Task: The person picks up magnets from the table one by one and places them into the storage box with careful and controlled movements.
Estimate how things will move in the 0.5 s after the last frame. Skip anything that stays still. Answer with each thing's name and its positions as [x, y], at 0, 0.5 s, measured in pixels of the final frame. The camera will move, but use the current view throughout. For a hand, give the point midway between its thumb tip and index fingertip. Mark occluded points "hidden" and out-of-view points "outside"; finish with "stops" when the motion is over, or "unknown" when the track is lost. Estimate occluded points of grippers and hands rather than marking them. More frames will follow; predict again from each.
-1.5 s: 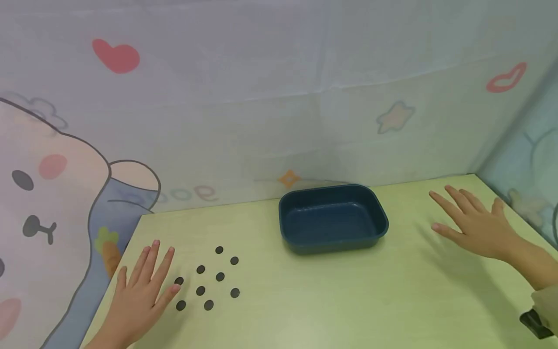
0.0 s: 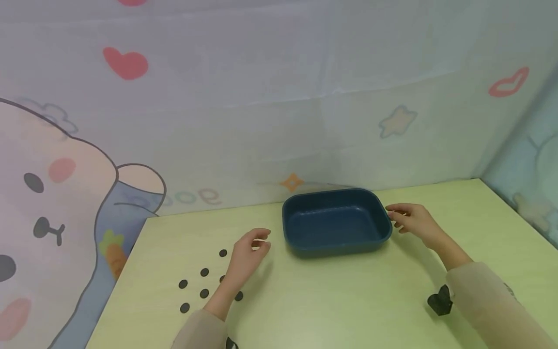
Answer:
left hand: [269, 233] [275, 221]

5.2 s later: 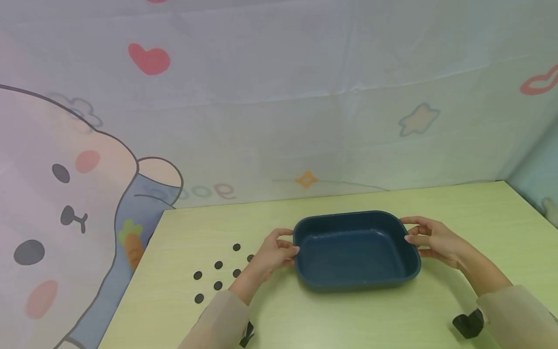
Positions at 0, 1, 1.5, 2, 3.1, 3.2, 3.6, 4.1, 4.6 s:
dark blue storage box: [357, 250] [359, 264] [360, 271] [362, 280] [364, 288] stops
left hand: [294, 235] [294, 247] [293, 254] [293, 261] [291, 267] [289, 267] [276, 266] [247, 262] [215, 258]
right hand: [390, 226] [396, 239] [398, 245] [400, 252] [401, 257] stops

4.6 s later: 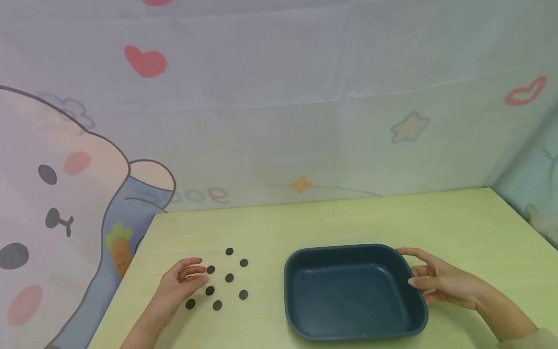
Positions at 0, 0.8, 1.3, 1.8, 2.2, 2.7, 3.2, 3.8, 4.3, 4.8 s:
round black magnet: [189, 280] [189, 280] [189, 280] [190, 278] [188, 278] [187, 277] [186, 276] [184, 275] [189, 273] [201, 273]
left hand: [208, 261] [192, 267] [193, 272] [195, 274] [194, 273] [192, 272] [192, 271] [192, 270] [196, 267] [207, 267]

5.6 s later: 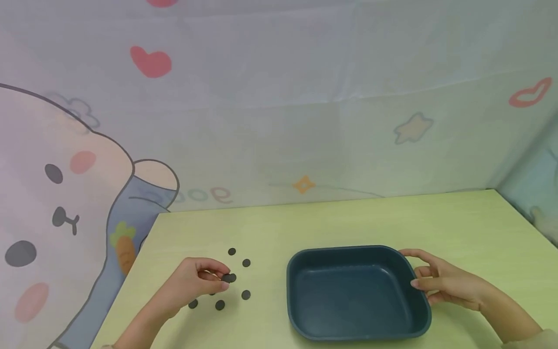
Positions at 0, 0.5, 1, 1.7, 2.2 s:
round black magnet: [228, 278] [245, 277] [261, 272] [286, 269] [306, 266]
left hand: [232, 272] [247, 271] [263, 269] [287, 265] [305, 262]

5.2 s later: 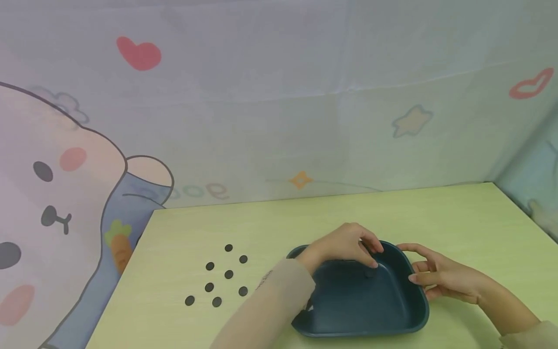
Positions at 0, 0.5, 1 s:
left hand: [371, 253] [338, 228] [299, 219]

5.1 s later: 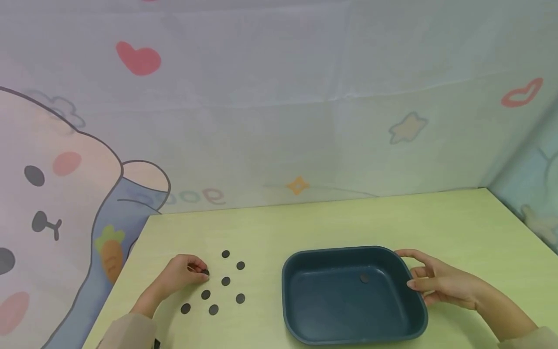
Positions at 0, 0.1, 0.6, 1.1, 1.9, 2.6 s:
round black magnet: [205, 271] [205, 271] [208, 266] [221, 263] [245, 263] [274, 262]
left hand: [211, 267] [211, 268] [214, 260] [225, 258] [249, 258] [276, 258]

